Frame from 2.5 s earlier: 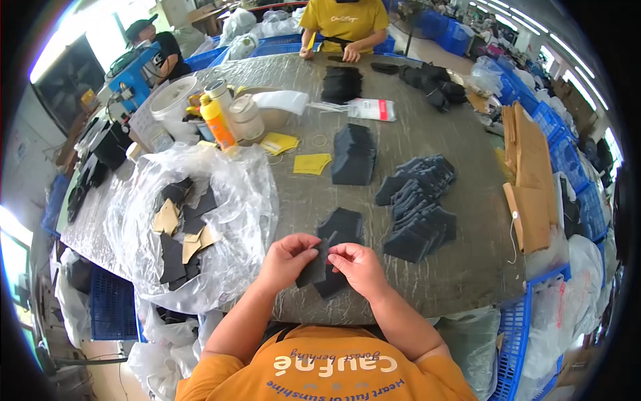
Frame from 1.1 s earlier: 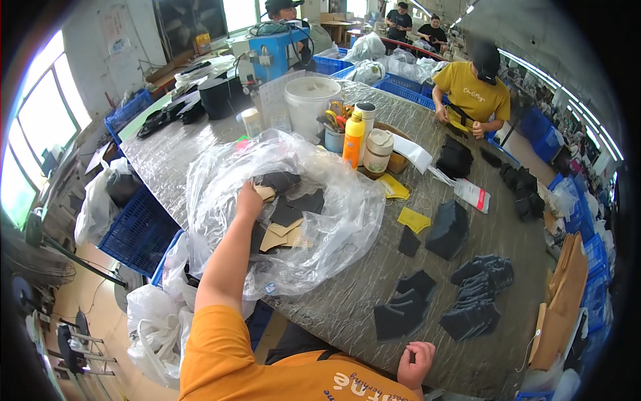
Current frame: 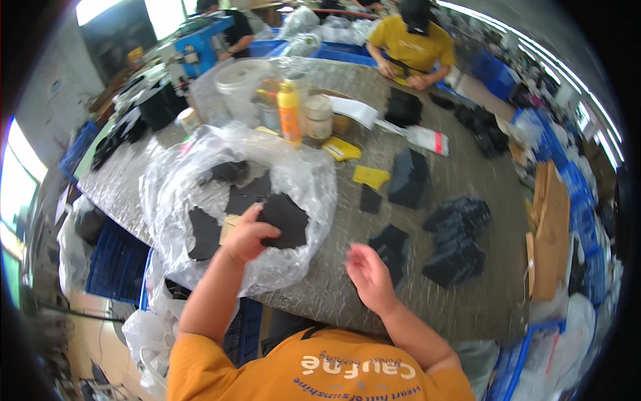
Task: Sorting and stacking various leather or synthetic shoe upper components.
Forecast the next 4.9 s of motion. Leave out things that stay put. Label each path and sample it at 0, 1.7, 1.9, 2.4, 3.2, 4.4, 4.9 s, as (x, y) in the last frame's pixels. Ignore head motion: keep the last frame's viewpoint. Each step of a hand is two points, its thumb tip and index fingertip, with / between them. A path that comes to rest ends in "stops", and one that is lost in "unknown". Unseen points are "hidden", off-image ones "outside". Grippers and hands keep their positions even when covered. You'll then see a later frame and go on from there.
bunch of black patches with tan backing: (283, 221) (332, 292) (360, 298) (383, 301) hidden hidden hidden
dark gray shoe panel: hidden (359, 283) (368, 296) (389, 280) (389, 280) (372, 295) (375, 295)
tan backing paper scraps: hidden hidden hidden hidden (370, 303) (418, 328) (417, 329)
left hand: (274, 235)/(283, 208) (314, 253)/(321, 253) (344, 267)/(357, 266) (381, 325)/(384, 271) (361, 302)/(378, 298) (343, 296)/(339, 296) unknown
right hand: (347, 269)/(350, 249) (349, 301)/(360, 270) (365, 308)/(366, 284) (369, 303)/(370, 300) (373, 298)/(367, 294) (378, 328)/(380, 326) (377, 329)/(379, 326)

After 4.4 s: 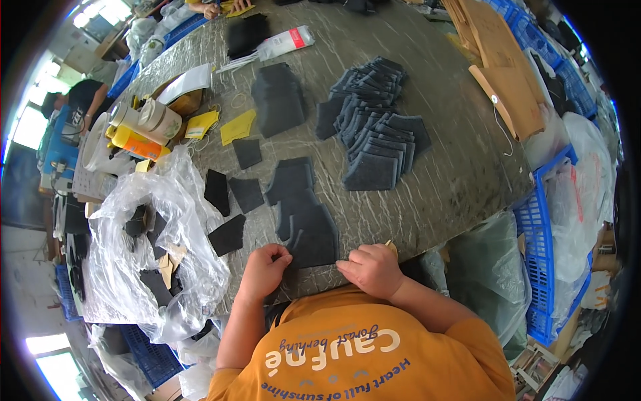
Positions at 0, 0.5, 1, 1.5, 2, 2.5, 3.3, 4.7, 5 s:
dark gray shoe panel: (316, 241) (316, 241) (315, 241) (314, 241) (363, 178) stops
dark gray shoe panel: hidden hidden hidden hidden (306, 225) (306, 225) (306, 225) (306, 250) (306, 250)
right hand: (344, 271)/(344, 269) (344, 272)/(344, 269) (345, 270)/(340, 266) (344, 267)/(329, 258) (369, 182)/(369, 171) (306, 279)/(307, 272) (324, 249)/(316, 250) (340, 268)/(341, 265) (340, 268)/(340, 266)

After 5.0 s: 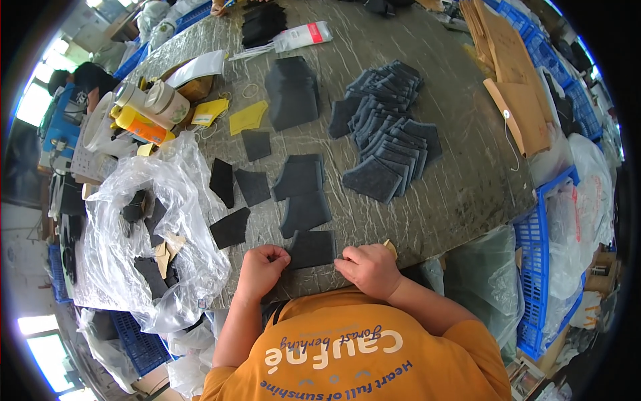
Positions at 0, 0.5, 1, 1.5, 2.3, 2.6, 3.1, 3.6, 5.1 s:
dark gray shoe panel: (311, 249) (310, 249) (320, 246) (374, 187) stops
dark gray shoe panel: (306, 212) (306, 212) (306, 212) (302, 213) (303, 258) (303, 258) (303, 258) (301, 252) (303, 248)
tan backing paper scraps: (391, 248) (388, 249) (351, 241) (374, 211) (329, 277) (332, 283) (341, 264) (386, 253) (382, 251)
left hand: (286, 258)/(284, 259) (287, 260)/(284, 259) (291, 258)/(290, 253) (293, 247)/(290, 229) (330, 291)/(311, 234) (317, 272)/(314, 241) (300, 268)/(299, 265) (279, 258)/(278, 260) (280, 255)/(279, 257)
right hand: (342, 269)/(343, 267) (342, 268)/(340, 265) (334, 246)/(332, 233) (327, 221)/(316, 203) (305, 283)/(306, 275) (308, 273)/(312, 275) (338, 242)/(332, 246) (338, 270)/(338, 268) (336, 267)/(341, 266)

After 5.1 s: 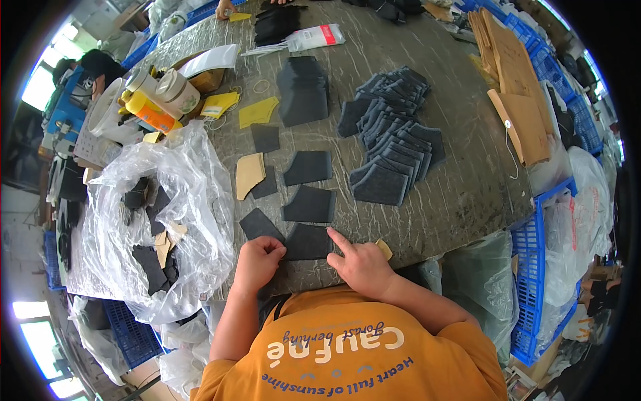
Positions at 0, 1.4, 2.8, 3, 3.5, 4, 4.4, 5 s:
black adhesive patch: (260, 227) (234, 210) hidden (320, 270) (314, 240) stops
dark gray shoe panel: (309, 242) (377, 190) (394, 181) stops
dark gray shoe panel: (309, 205) (309, 205) (309, 205) (309, 205) (309, 205) (316, 235) stops
tan backing paper scraps: (384, 250) (424, 217) hidden hidden (365, 227) (374, 233) (381, 237) (389, 243)
left hand: (282, 250)/(281, 252) (260, 219)/(258, 210) (353, 277)/(355, 226) (323, 249)/(330, 234) (286, 257)/(283, 255) (292, 248)/(289, 251) stops
right hand: (338, 264)/(342, 264) (376, 203)/(376, 183) (325, 269)/(330, 258) (328, 264)/(322, 258) (374, 211)/(374, 216) (347, 257)/(344, 254) (347, 256)/(345, 253) (346, 255)/(335, 248)

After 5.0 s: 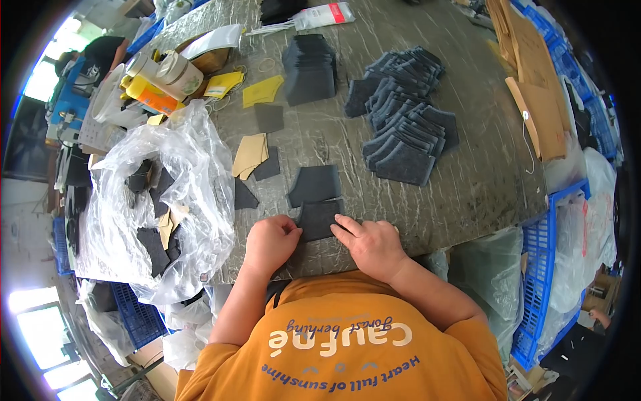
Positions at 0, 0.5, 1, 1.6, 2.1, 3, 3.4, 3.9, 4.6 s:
black adhesive patch: (319, 221) (386, 165) (397, 170) stops
dark gray shoe panel: (320, 219) (387, 163) (397, 169) stops
dark gray shoe panel: (316, 184) (316, 184) (313, 220) (317, 220) (317, 220) (315, 223) (314, 224) (313, 224) (333, 222)
tan backing paper scraps: (396, 231) hidden hidden (348, 263) (385, 229) hidden hidden (388, 232) (362, 209)
left hand: (297, 233)/(290, 233) (299, 225)/(296, 227) (305, 255)/(302, 220) (314, 249)/(316, 219) (293, 239)/(289, 236) (288, 233)/(287, 237) (287, 234)/(285, 240) (288, 235)/(286, 241) (312, 232)/(302, 238)
right hand: (350, 241)/(339, 233) (391, 174)/(394, 157) (328, 238)/(321, 226) (328, 242)/(325, 244) (383, 204)/(383, 202) (345, 246)/(346, 246) (343, 244)/(344, 244) (339, 245)/(345, 245) (345, 219)/(345, 203)

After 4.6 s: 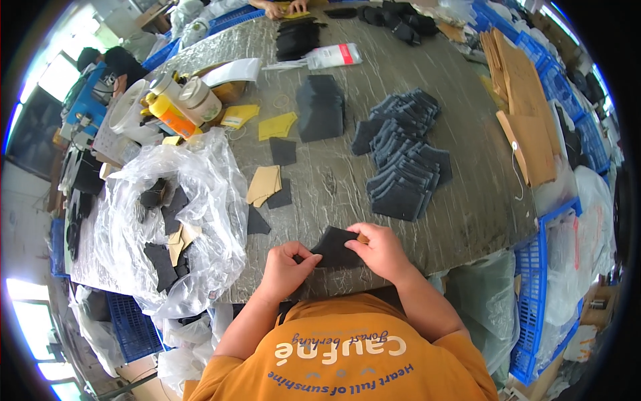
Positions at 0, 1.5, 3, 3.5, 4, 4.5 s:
stack of dark gray shoe panels: (320, 108) (316, 147) (312, 195) stops
dark gray shoe panel: (338, 249) (385, 186) (393, 193) stops
left hand: (316, 258)/(307, 263) (341, 122)/(326, 106) (302, 278)/(322, 271) (360, 284)/(352, 225) (342, 292)/(333, 237) (324, 280)/(322, 272)
right hand: (347, 247)/(348, 233) (384, 211)/(383, 180) (512, 253)/(515, 246) (350, 257)/(348, 252) (330, 268)/(329, 269) (327, 270)/(313, 266)

